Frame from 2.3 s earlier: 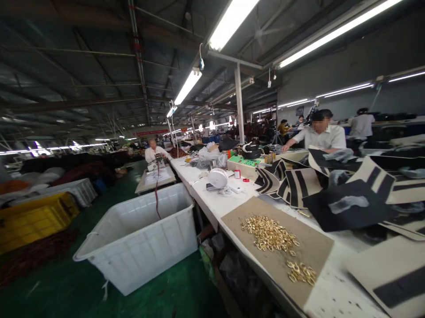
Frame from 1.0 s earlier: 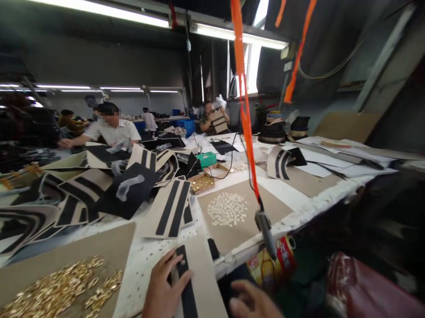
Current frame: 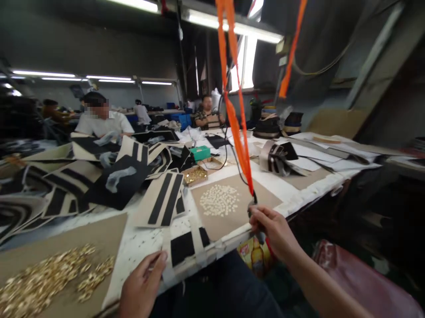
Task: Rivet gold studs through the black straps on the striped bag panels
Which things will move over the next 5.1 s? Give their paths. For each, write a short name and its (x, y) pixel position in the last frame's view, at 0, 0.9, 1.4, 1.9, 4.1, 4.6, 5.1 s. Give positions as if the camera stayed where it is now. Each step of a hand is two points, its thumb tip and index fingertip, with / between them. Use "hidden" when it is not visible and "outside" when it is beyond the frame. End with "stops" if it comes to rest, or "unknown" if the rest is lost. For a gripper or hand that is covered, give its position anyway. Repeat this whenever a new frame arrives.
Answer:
beige bag panel with black stripes: (159, 200) (159, 200) (159, 206) (144, 221) hidden hidden outside
left hand: (167, 251)/(166, 251) (156, 256)/(160, 261) unknown
right hand: (254, 203)/(250, 206) (177, 201)/(181, 201) (172, 186)/(176, 185) (154, 176)/(167, 178) (175, 255)/(172, 257) (177, 252)/(174, 255) (176, 253)/(177, 257)

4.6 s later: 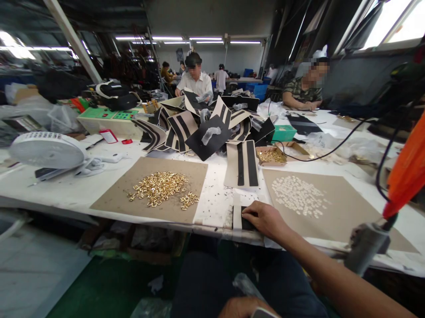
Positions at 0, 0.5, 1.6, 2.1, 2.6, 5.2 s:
beige bag panel with black stripes: hidden (270, 288) (266, 256) (258, 243) (253, 239) hidden
right hand: (246, 215)/(242, 215) (247, 215)/(245, 219) (258, 229)/(259, 233) (252, 206)/(251, 207) (250, 206)/(250, 205) unknown

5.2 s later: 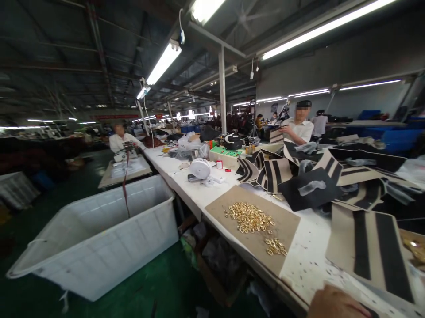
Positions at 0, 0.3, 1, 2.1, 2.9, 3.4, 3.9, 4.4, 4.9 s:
grey electric driver with orange strap: hidden hidden hidden hidden hidden hidden hidden outside (420, 285)
left hand: outside outside outside/(377, 311) outside/(381, 311) outside/(366, 302) outside/(380, 313) outside/(376, 312) outside/(383, 314) outside/(385, 313)

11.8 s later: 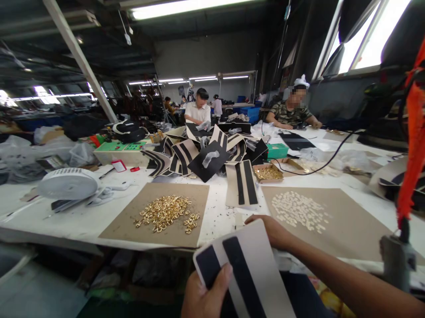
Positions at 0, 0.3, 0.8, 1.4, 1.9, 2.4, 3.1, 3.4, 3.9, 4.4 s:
beige bag panel with black stripes: (244, 278) (259, 290) (268, 292) (258, 272) (256, 265) (260, 262) (257, 251) (256, 258) (259, 269) (259, 280)
left hand: (230, 266)/(230, 255) (241, 251)/(242, 244) (251, 252)/(252, 248) (244, 229)/(244, 228) (244, 230)/(240, 220) (251, 236)/(247, 223) (248, 243)/(246, 227) (249, 244)/(247, 227) (251, 241)/(247, 226) (255, 247)/(248, 228)
right hand: (250, 232)/(247, 231) (261, 228)/(250, 237) (258, 245)/(255, 245) (253, 227)/(255, 227) (253, 229)/(254, 224) (252, 227)/(252, 221) (294, 223)/(293, 226) (296, 223)/(294, 226) (298, 224)/(296, 226) (280, 227)/(280, 233)

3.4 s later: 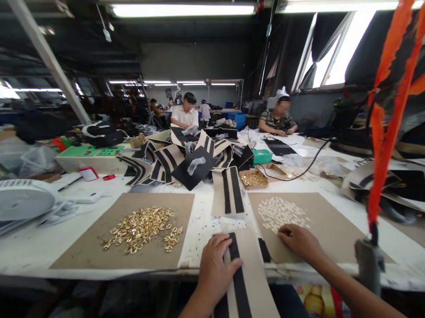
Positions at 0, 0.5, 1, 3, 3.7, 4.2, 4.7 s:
beige bag panel with black stripes: (242, 278) (246, 291) (246, 305) (242, 291) (242, 308) (241, 301) (241, 293)
grey electric driver with orange strap: (369, 265) (369, 265) (369, 265) (340, 252) (237, 210) (234, 210) (235, 218)
left hand: (236, 262)/(233, 242) (237, 258)/(233, 240) (241, 264)/(234, 243) (238, 263)/(234, 244) (244, 268)/(236, 248) (244, 266)/(237, 243) (240, 258)/(235, 239)
right hand: (281, 233)/(279, 235) (284, 234)/(281, 236) (266, 240)/(266, 247) (327, 254)/(328, 249) (223, 218)/(229, 222) (222, 223)/(229, 230) (222, 232)/(227, 233)

